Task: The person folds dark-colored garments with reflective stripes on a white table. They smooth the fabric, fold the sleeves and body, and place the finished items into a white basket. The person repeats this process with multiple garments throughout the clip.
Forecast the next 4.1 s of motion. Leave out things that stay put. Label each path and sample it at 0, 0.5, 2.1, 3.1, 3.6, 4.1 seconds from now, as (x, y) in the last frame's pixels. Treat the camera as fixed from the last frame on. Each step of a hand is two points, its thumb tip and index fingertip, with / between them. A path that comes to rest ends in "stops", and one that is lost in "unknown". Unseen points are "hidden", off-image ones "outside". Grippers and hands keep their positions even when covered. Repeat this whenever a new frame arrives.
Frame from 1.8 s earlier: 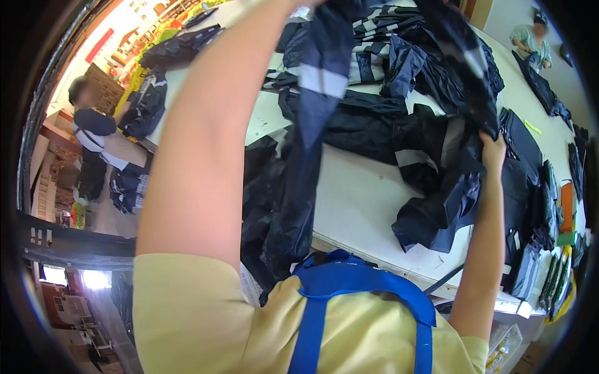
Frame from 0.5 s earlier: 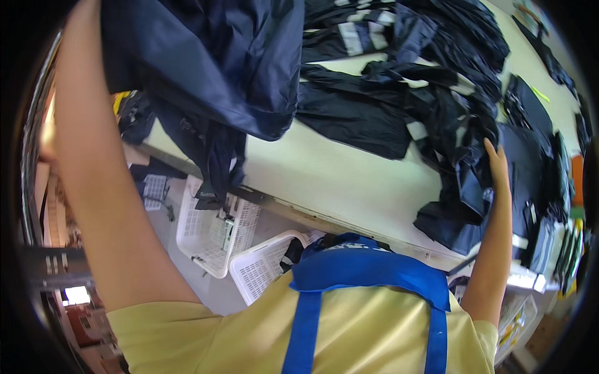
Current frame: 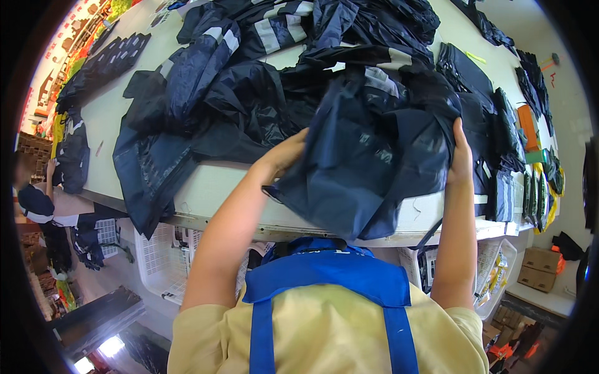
navy rain jacket with mesh lining: (374, 140) (384, 137) (338, 90) (324, 68) (329, 72) (329, 79)
left hand: (322, 147)/(323, 134) (364, 198)/(388, 183) (370, 152)/(337, 128) outside (344, 190)/(336, 175) (303, 189)/(299, 165)
right hand: (452, 120)/(430, 119) (408, 119)/(440, 80) (398, 150)/(402, 152) (403, 95)/(399, 99) (379, 226)/(391, 190) (436, 175)/(421, 177)

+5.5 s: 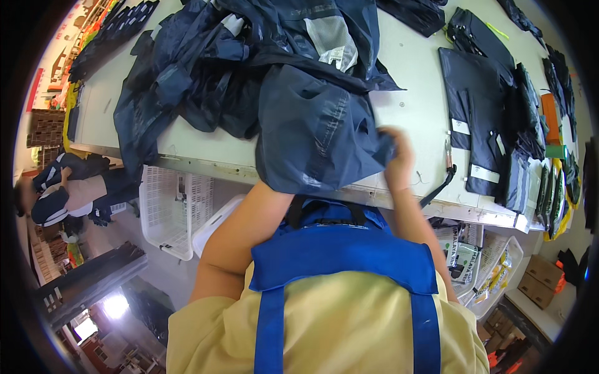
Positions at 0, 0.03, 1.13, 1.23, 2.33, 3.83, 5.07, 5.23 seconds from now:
navy rain jacket with mesh lining: (309, 61) (308, 62) (341, 78) (342, 76) (346, 66) (346, 58) (342, 60) (341, 61)
left hand: (340, 146)/(334, 121) (338, 152)/(334, 127) (309, 134)/(300, 132) (311, 134)/(301, 134) (363, 157)/(382, 140) (347, 127)/(351, 114) (361, 146)/(364, 135) (362, 146)/(366, 131)
right hand: (388, 156)/(390, 130) (409, 150)/(406, 124) (379, 201)/(375, 190) (375, 207)/(374, 200) (393, 95)/(400, 81) (380, 150)/(389, 144) (373, 153)/(376, 135) (373, 148)/(380, 128)

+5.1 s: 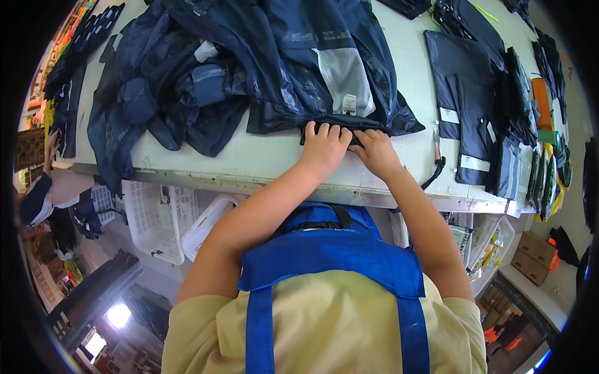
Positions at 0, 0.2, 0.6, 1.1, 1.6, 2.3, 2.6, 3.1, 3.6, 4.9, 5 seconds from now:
navy rain jacket with mesh lining: (314, 51) (313, 53) (309, 51) (312, 51) (309, 57) (315, 61) (318, 60) (326, 73) (323, 83) (303, 90) (305, 95)
thread snips with dark strap: (437, 146) (437, 146) (437, 146) (437, 146) (437, 146) (437, 146) (437, 146) (437, 146) (437, 146) (436, 141) (425, 141)
left hand: (340, 144)/(342, 132) (341, 144)/(344, 127) (342, 124)/(339, 116) (333, 117)/(325, 113) (320, 138)/(320, 124) (378, 155)/(370, 150) (368, 150)/(364, 148) (311, 143)/(313, 124) (357, 163)/(361, 145) (265, 133)/(257, 126) (276, 144)/(267, 140)
right hand: (353, 149)/(356, 130) (353, 144)/(360, 122) (358, 142)/(363, 128) (370, 133)/(373, 123) (367, 139)/(367, 134) (386, 153)/(385, 147) (387, 154)/(390, 150) (390, 182)/(388, 173) (375, 195)/(379, 178) (439, 148)/(428, 144) (427, 146)/(414, 136)

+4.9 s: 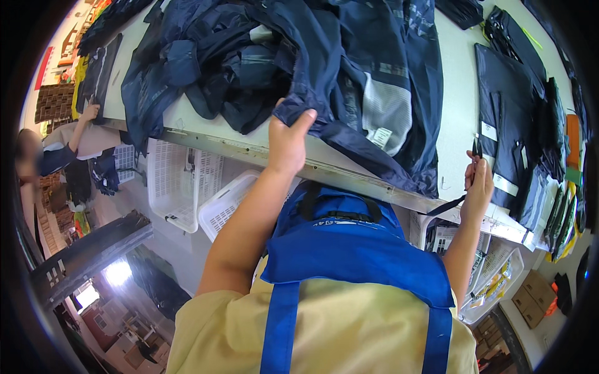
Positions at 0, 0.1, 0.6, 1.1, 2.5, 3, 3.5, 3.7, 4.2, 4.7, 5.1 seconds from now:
navy rain jacket with mesh lining: (356, 75) (359, 79) (352, 70) (350, 65) (353, 42) (359, 44) (369, 50) (377, 54) (378, 57) (380, 56) (389, 58)
thread snips with dark strap: (475, 151) (469, 147) (356, 109) (344, 105) (516, 154) (446, 75) (443, 135) (432, 168) (420, 146) (439, 147) (439, 129)
left hand: (312, 111)/(304, 102) (323, 123)/(314, 118) (333, 151)/(339, 142) (337, 155)/(349, 143) (283, 71)/(275, 55) (341, 123)/(341, 107) (375, 124)/(377, 128) (382, 131)/(383, 136) (380, 139)/(383, 142) (383, 144)/(387, 139) (340, 131)/(373, 112)
right hand: (478, 159)/(467, 153) (469, 153)/(457, 141) (362, 120)/(365, 103) (362, 112)/(365, 102) (521, 144)/(511, 132) (413, 80)/(421, 86) (402, 134)/(414, 114) (402, 140)/(410, 131) (412, 159)/(429, 137) (432, 153)/(436, 138) (443, 137)/(406, 128)

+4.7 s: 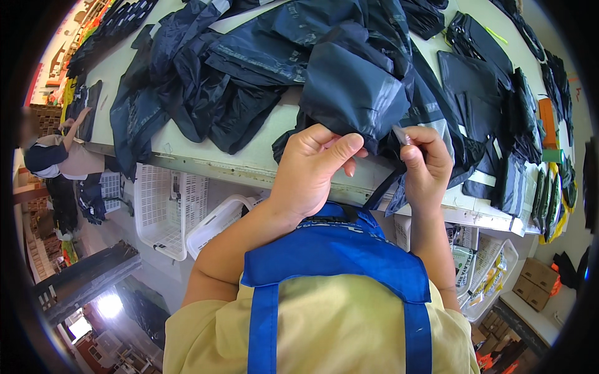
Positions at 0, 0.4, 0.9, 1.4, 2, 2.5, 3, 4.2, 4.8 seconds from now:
navy rain jacket with mesh lining: (346, 70) (356, 73) (357, 71) (347, 71) (339, 73) (336, 81) (336, 91) (343, 93) (344, 91)
thread snips with dark strap: (404, 139) (403, 127) (401, 112) (409, 125) (368, 147) (342, 148) (400, 141) (407, 167) (397, 170)
left hand: (354, 142)/(358, 138) (318, 137)/(345, 119) (357, 195)/(371, 181) (351, 191)/(372, 181) (224, 103)/(227, 87) (304, 156)/(295, 141) (361, 153)/(365, 155) (369, 149)/(375, 157) (371, 152)/(374, 161)
right hand: (400, 148)/(402, 135) (410, 135)/(377, 132) (390, 118)/(396, 115) (361, 146)/(381, 144) (372, 148)/(366, 139) (338, 158)/(341, 153) (388, 152)/(379, 151) (402, 177)/(410, 162) (399, 182)/(407, 163)

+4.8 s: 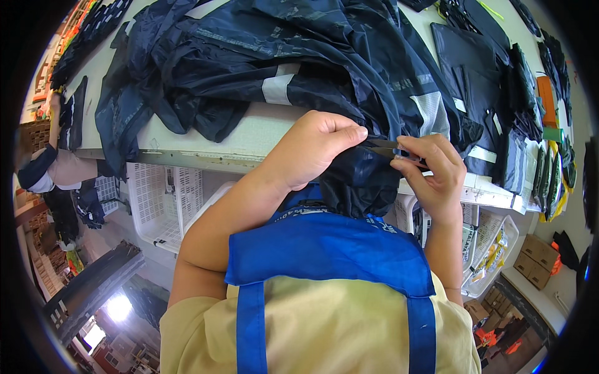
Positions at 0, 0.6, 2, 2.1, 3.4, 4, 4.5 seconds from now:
navy rain jacket with mesh lining: (328, 65) (327, 64) (341, 71) (343, 71) (345, 70) stops
thread snips with dark strap: (393, 151) (483, 129) (486, 161) (486, 161) (416, 161) (410, 158) (410, 163)
left hand: (362, 132)/(367, 140) (359, 143)/(362, 143) (367, 160)/(384, 144) (368, 160)/(384, 144) (378, 167)/(386, 140) (366, 168)/(385, 139) (368, 170)/(388, 141)
right hand: (396, 163)/(404, 142) (484, 131)/(480, 129) (385, 168)/(390, 154) (385, 169)/(389, 157) (410, 171)/(421, 146) (404, 171)/(414, 146) (406, 171)/(415, 151)

